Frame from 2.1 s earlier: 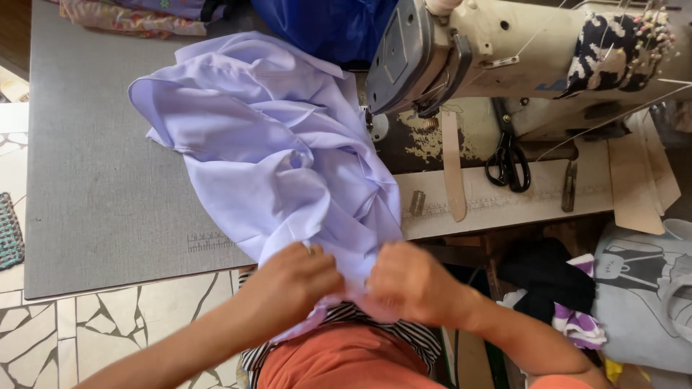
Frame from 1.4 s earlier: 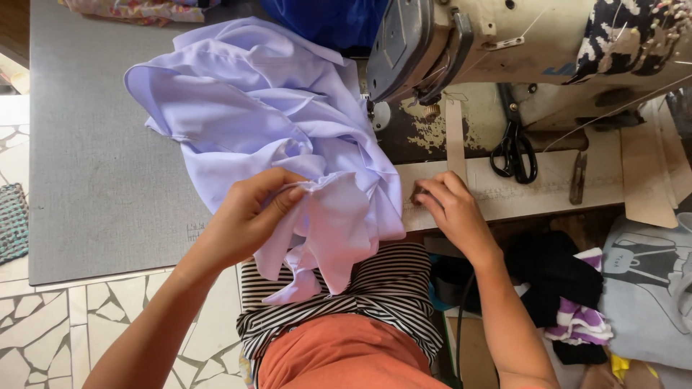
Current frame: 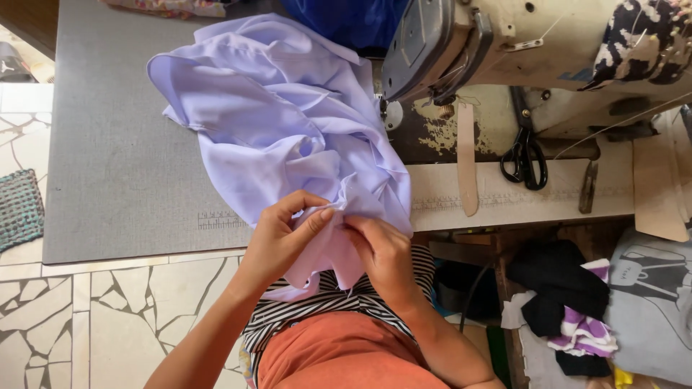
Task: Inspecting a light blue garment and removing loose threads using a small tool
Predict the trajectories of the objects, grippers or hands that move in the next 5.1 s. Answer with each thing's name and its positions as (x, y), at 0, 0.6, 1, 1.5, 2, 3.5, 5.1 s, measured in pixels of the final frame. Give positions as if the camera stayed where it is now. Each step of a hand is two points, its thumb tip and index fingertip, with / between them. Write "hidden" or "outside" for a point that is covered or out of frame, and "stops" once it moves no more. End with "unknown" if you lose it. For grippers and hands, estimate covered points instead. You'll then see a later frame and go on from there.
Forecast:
small razor blade: hidden hidden (367, 232) (367, 233) (364, 231) (441, 201) (441, 201)
left hand: (332, 211)/(334, 207) (344, 225)/(346, 222) (349, 236)/(350, 230) (352, 248)/(352, 243) (351, 245)/(352, 240) (366, 239)/(362, 239) (293, 234)/(294, 245)
right hand: (348, 226)/(345, 217) (368, 235)/(370, 238) (364, 233)/(364, 240) (365, 240)/(368, 241) (364, 238)/(366, 240) (375, 226)/(370, 233) (407, 268)/(423, 282)

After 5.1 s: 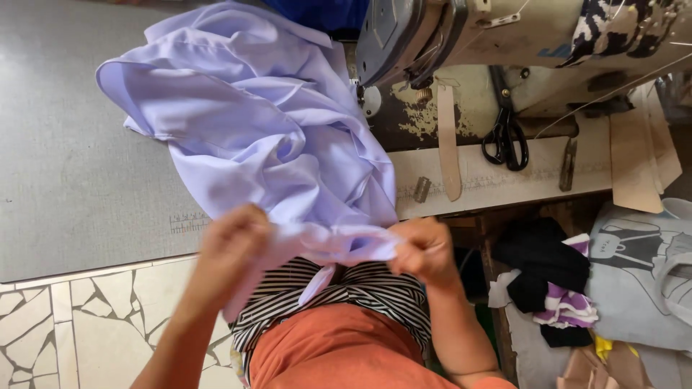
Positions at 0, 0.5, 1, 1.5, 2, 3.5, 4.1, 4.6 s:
light blue garment: (265, 135) (259, 124) (232, 121) (235, 123) (234, 112) (230, 121) (221, 127) (216, 121)
left hand: (265, 230)/(268, 241) (117, 91)/(123, 105) (184, 108)/(181, 90) (306, 234)/(305, 232) (307, 193)/(302, 189) (285, 175)/(285, 162) (243, 180)/(258, 175) (249, 175)/(261, 179)
right hand: (388, 257)/(405, 269) (434, 231)/(437, 251) (476, 247)/(472, 264) (399, 234)/(410, 254) (379, 190)/(378, 181) (350, 160)/(348, 159) (448, 246)/(444, 246) (296, 162)/(301, 155)

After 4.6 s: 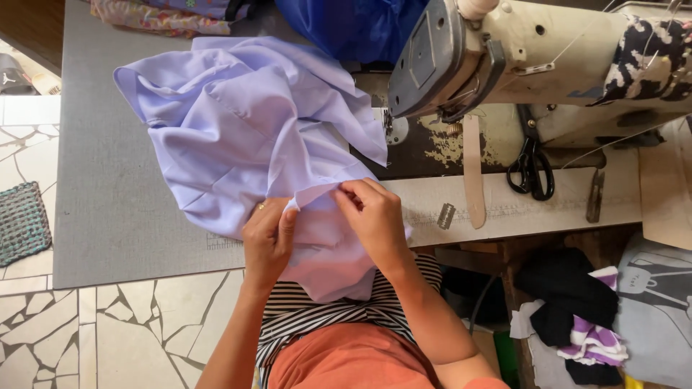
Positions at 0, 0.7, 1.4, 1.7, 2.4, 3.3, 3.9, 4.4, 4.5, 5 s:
light blue garment: (265, 157) (289, 149) (291, 165) (283, 176) (300, 168) (285, 170) (290, 175) (289, 181) (295, 179) (310, 177)
left hand: (291, 207)/(301, 210) (297, 207)/(299, 215) (391, 297)/(388, 279) (290, 253)/(286, 245) (275, 183)/(268, 177) (276, 222)/(274, 176) (270, 221)/(269, 207) (317, 239)/(310, 228) (301, 243)/(293, 231) (274, 123)/(285, 83)
right hand: (335, 195)/(339, 188) (451, 294)/(448, 297) (403, 314)/(406, 275) (395, 314)/(374, 299) (426, 301)/(418, 292) (348, 186)/(337, 180) (341, 193)/(337, 199) (338, 196)/(337, 202) (359, 188)/(360, 193) (355, 241)/(341, 244)

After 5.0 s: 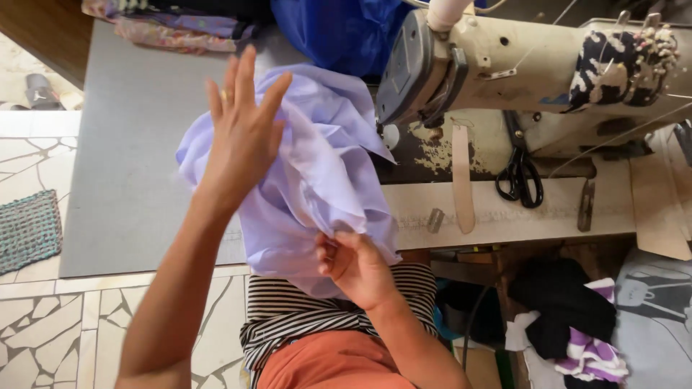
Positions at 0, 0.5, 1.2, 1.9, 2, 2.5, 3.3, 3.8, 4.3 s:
light blue garment: (303, 173) (289, 176) (283, 176) (276, 173) (276, 177) (286, 172) (302, 174) (305, 182) (290, 177)
small razor blade: (435, 220) (435, 220) (435, 220) (435, 220) (435, 220) (435, 220) (408, 238) (374, 213) (366, 201)
left hand: (271, 121)/(280, 86) (307, 216)/(305, 211) (308, 222)/(303, 218) (273, 213)/(276, 212) (279, 212)/(279, 209) (317, 159)/(317, 159) (371, 198)/(366, 193) (349, 144)/(345, 148) (330, 140)/(327, 145)
right hand: (343, 235)/(330, 237) (320, 247)/(363, 196) (347, 198)/(346, 208) (302, 194)/(307, 198) (303, 197)/(308, 200) (410, 233)/(421, 207) (432, 235)/(442, 232) (376, 223)/(379, 217) (359, 202)/(359, 200)

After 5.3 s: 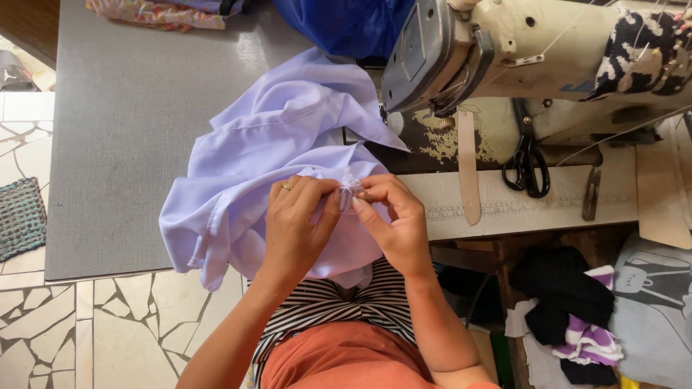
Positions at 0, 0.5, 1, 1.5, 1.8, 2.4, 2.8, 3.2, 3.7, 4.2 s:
small razor blade: (361, 194) (358, 197) (362, 198) (359, 205) (360, 209) (368, 213) (365, 213) (358, 216) (371, 212) (422, 197)
left hand: (337, 191)/(340, 190) (344, 196)/(342, 198) (348, 201)/(344, 208) (345, 209)/(343, 216) (347, 210)/(344, 218) (347, 210)/(346, 217) (349, 212)/(347, 218) (344, 219)/(343, 221) (333, 212)/(331, 216) (334, 230)/(334, 229)
right hand: (355, 197)/(359, 199) (355, 204)/(361, 207) (358, 203)/(366, 212) (353, 208)/(360, 217) (352, 210)/(360, 221) (361, 217)/(366, 225) (359, 215)/(365, 224) (351, 216)/(357, 224) (366, 216)/(372, 226) (413, 201)/(423, 186)

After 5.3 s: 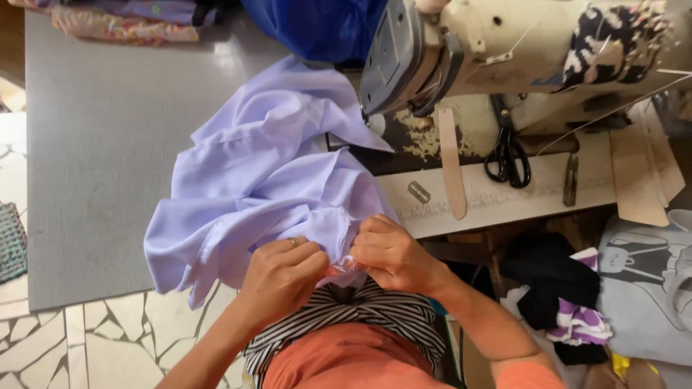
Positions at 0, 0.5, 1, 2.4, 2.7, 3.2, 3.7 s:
small razor blade: (418, 192) (420, 196) (394, 201) (357, 207) (361, 204) (367, 201) (379, 191)
left hand: (332, 260)/(313, 274) (360, 213)/(344, 221) (346, 208)/(334, 217) (351, 216)/(337, 226) (344, 221)/(329, 229) (334, 222)/(320, 229) (305, 216)/(297, 235)
right hand: (350, 260)/(351, 261) (416, 206)/(427, 195) (383, 209)/(381, 200) (361, 209)/(361, 212) (363, 205)/(362, 209) (365, 203)/(366, 204) (376, 195)/(378, 200)

